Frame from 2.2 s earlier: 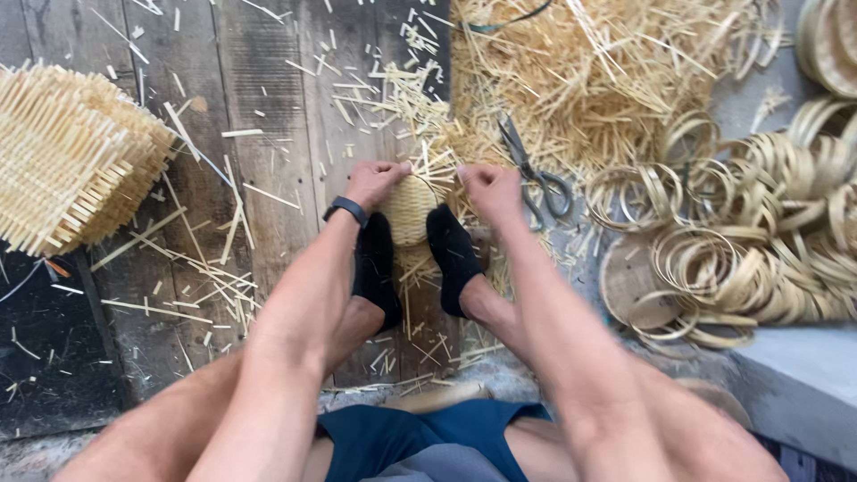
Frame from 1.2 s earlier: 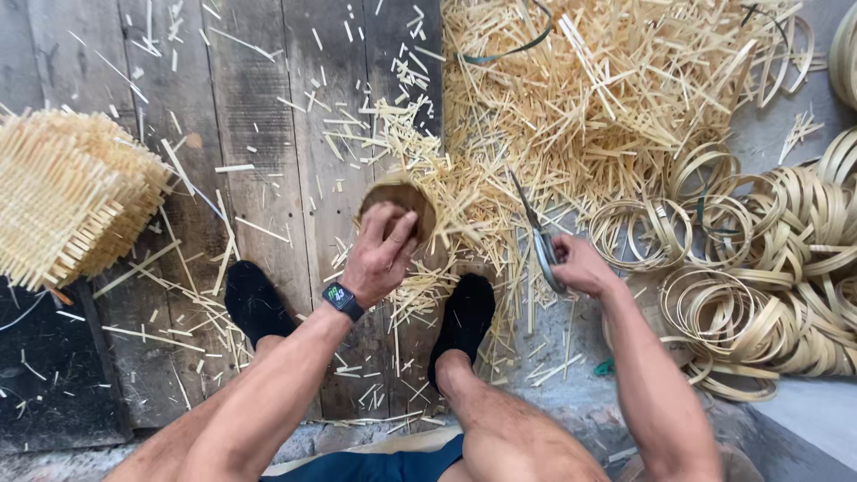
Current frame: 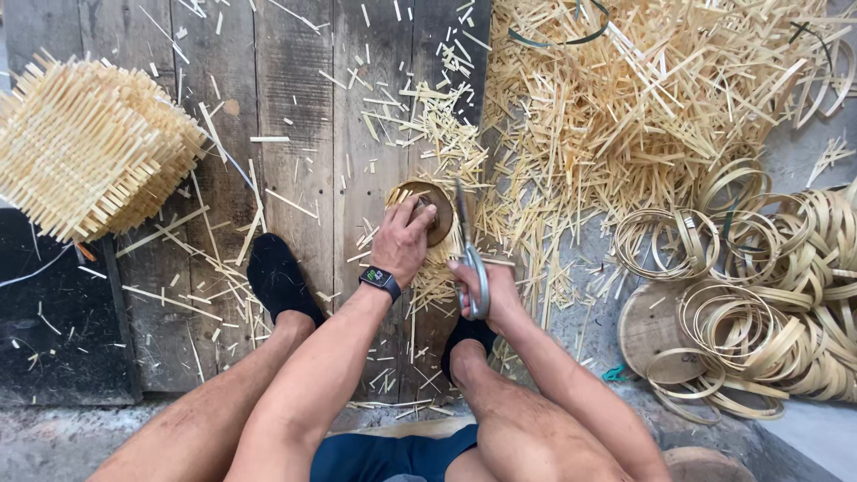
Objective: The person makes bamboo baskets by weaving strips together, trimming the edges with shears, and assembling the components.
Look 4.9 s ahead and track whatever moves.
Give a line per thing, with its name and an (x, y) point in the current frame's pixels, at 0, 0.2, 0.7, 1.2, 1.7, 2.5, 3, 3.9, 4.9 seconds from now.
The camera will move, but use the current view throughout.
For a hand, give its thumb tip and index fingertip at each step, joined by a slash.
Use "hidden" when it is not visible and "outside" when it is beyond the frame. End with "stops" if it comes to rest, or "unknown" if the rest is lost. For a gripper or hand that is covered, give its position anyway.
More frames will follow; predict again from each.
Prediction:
large metal shears: (467, 254) (518, 240) (512, 233) (513, 229) (508, 223) (498, 223) (499, 217) (505, 223) (550, 199)
round wooden mold with knob: (420, 213) (422, 211) (442, 220) (437, 222) (435, 214) (440, 222) (447, 225) (450, 233) (449, 237)
small round woven basket: (420, 216) (424, 215) (442, 220) (437, 222) (435, 214) (440, 222) (447, 225) (450, 233) (449, 237)
left hand: (421, 223)/(433, 207) (424, 227)/(426, 202) (441, 238)/(448, 212) (446, 240)/(449, 210) (456, 231)/(436, 204) (448, 243)/(449, 209) (452, 249)/(463, 221) (448, 255)/(452, 217) (444, 260)/(453, 232)
right hand: (453, 261)/(457, 276) (491, 255)/(500, 267) (531, 243)/(547, 243) (529, 234)/(549, 228) (516, 237)/(540, 223) (514, 240)/(537, 224) (509, 234)/(529, 220) (523, 246)/(542, 222) (547, 224)/(578, 218)

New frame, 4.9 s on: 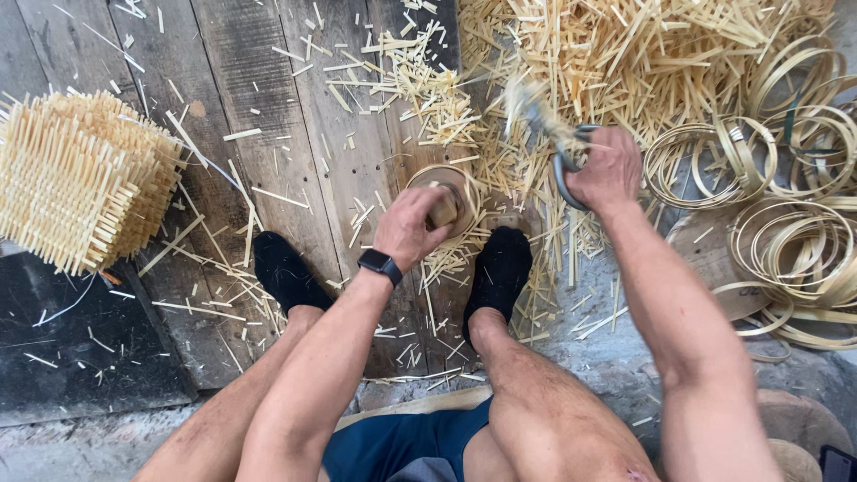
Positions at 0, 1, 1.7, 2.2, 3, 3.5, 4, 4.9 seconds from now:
large metal shears: (556, 137) (577, 132) stops
round wooden mold with knob: (441, 202) (450, 212) (441, 194) (442, 196) (440, 190) (436, 206) (449, 214) (412, 211)
small round woven basket: (441, 202) (450, 209) (441, 194) (442, 196) (440, 190) (421, 205) (393, 225) hidden
left hand: (440, 228)/(444, 196) (433, 172)/(429, 171) (411, 201)/(398, 182) (413, 206)/(401, 189) (420, 220)/(411, 207) (408, 217)/(401, 202) (363, 190)/(365, 194) (369, 191)/(352, 172)
right hand: (558, 165)/(594, 152) (473, 190)/(477, 191) (467, 206)/(479, 191) (475, 196)/(477, 193) (472, 200)/(478, 192) (432, 239)/(452, 187) (470, 217)/(460, 213) (431, 211)/(428, 207)

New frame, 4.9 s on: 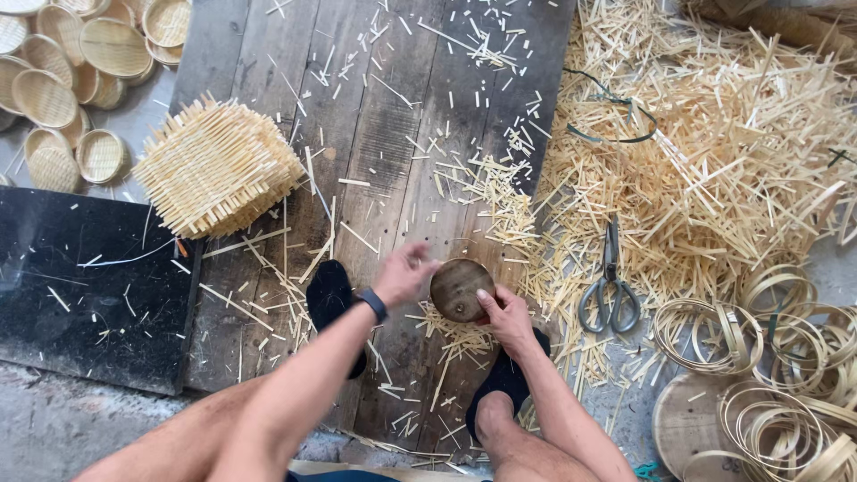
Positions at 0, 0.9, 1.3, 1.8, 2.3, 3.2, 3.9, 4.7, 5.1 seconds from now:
round wooden mold with knob: (462, 289) (472, 278) (465, 274) (467, 275) (465, 272) hidden hidden hidden hidden
woven bamboo mat: (212, 163) (292, 166) (293, 178) (293, 184) (337, 201) (476, 266) (477, 263) (502, 284) (502, 284)
left hand: (434, 260)/(424, 241) (321, 208)/(307, 194) (277, 213)/(249, 196) (257, 215)/(253, 215) (293, 188)/(282, 183) (431, 237)/(415, 223) (442, 265)/(435, 252) (436, 259)/(404, 233) (417, 244)/(393, 223)
right hand: (480, 294)/(475, 291) (495, 295)/(487, 300) (491, 297)/(481, 301) (491, 298)/(483, 304) (490, 295)/(483, 301) (504, 281)/(506, 270) (502, 276)/(507, 263) (723, 317)/(750, 327) (759, 377)/(768, 380)

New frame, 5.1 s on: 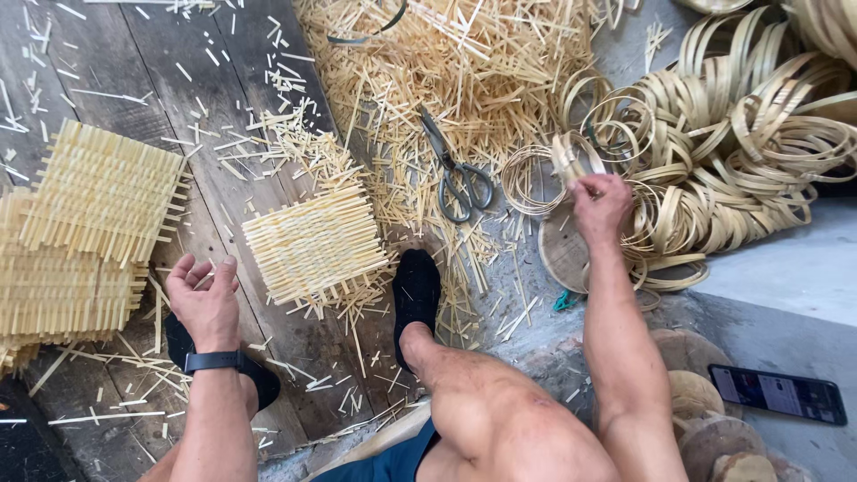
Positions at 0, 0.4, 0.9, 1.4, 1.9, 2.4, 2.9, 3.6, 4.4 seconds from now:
thin bamboo ring: hidden (561, 202) (561, 206) (430, 180) (386, 335) (366, 359) (269, 247) (299, 259) (317, 233)
left hand: (231, 262)/(193, 257) (242, 253)/(205, 244) (234, 266)/(198, 258) (439, 219)/(447, 188) (278, 270)/(315, 282) (214, 239)/(294, 301) (157, 226)/(195, 234) (234, 215)/(264, 231) (282, 243)/(275, 239)
right hand: (574, 187)/(580, 184) (545, 234)/(560, 220) (539, 232)/(544, 227) (443, 266)/(455, 249) (332, 267)/(315, 266) (290, 325)/(299, 322) (336, 184)/(311, 205) (326, 194)/(336, 227) (345, 218)/(346, 209)

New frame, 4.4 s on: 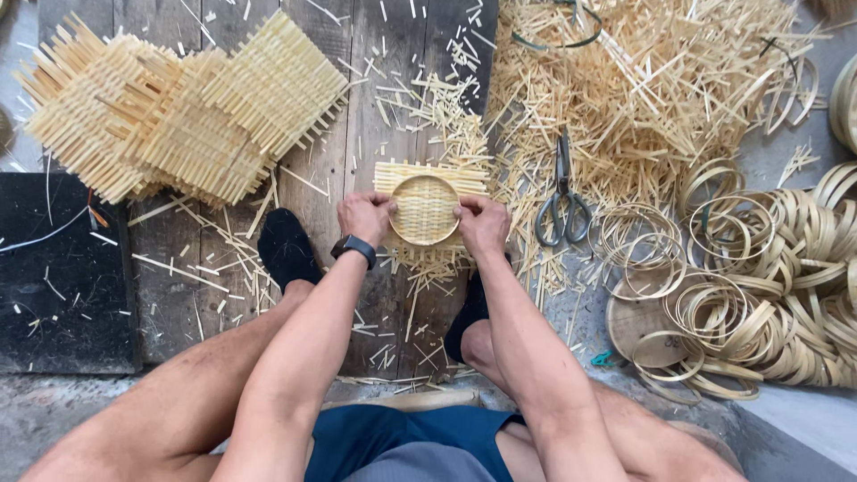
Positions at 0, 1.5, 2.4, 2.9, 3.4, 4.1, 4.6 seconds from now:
large metal shears: (562, 193) (562, 193) (562, 193) (562, 193) (546, 199) (532, 232) (519, 222)
round wooden mold with knob: hidden hidden hidden (439, 180) (435, 205) (448, 191) (452, 197)
woven bamboo mat: (428, 205) (426, 204) (427, 210) (435, 179) (438, 206) (448, 193) (452, 194)
left hand: (392, 204)/(386, 197) (423, 181)/(426, 168) (430, 176)/(424, 182) (430, 206)/(434, 199) (445, 217)/(450, 188) (456, 207)/(442, 174) (456, 210)/(443, 180)
right hand: (459, 208)/(462, 201) (438, 225)/(433, 243) (450, 198)/(451, 206) (617, 211)/(631, 208) (541, 242)/(563, 225) (525, 258)/(549, 247) (517, 241)/(545, 226)

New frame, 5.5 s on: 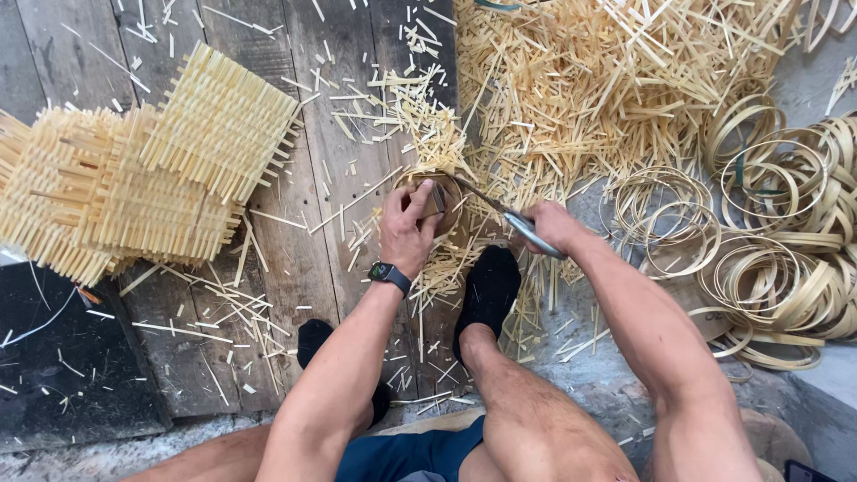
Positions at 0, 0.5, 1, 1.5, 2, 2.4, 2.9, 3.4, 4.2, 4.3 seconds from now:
large metal shears: (512, 217) (485, 199) (489, 200) (489, 200) (495, 201) (490, 203) (501, 207) (511, 205) (491, 210) (511, 199)
round wooden mold with knob: (431, 201) (421, 206) (427, 208) (424, 207) (425, 207) (424, 211) (426, 214) stops
woven bamboo mat: (431, 201) (421, 206) (425, 208) (423, 204) (425, 203) (427, 207) (426, 214) stops
left hand: (435, 218)/(429, 180) (439, 216)/(424, 180) (436, 223)/(420, 188) (430, 231)/(434, 191) (437, 229)/(418, 194) (431, 233)/(431, 198) (437, 234)/(428, 199) (432, 239)/(436, 205) (426, 237)/(445, 218) (421, 239)/(443, 222)
right hand: (520, 234)/(525, 233) (506, 215)/(526, 203) (520, 209)/(532, 202) (519, 211)/(530, 200) (529, 205)/(541, 201) (517, 211)/(533, 206) (525, 213)/(542, 205) (526, 218)/(551, 206) (518, 215)/(533, 209) (530, 211)/(547, 212)

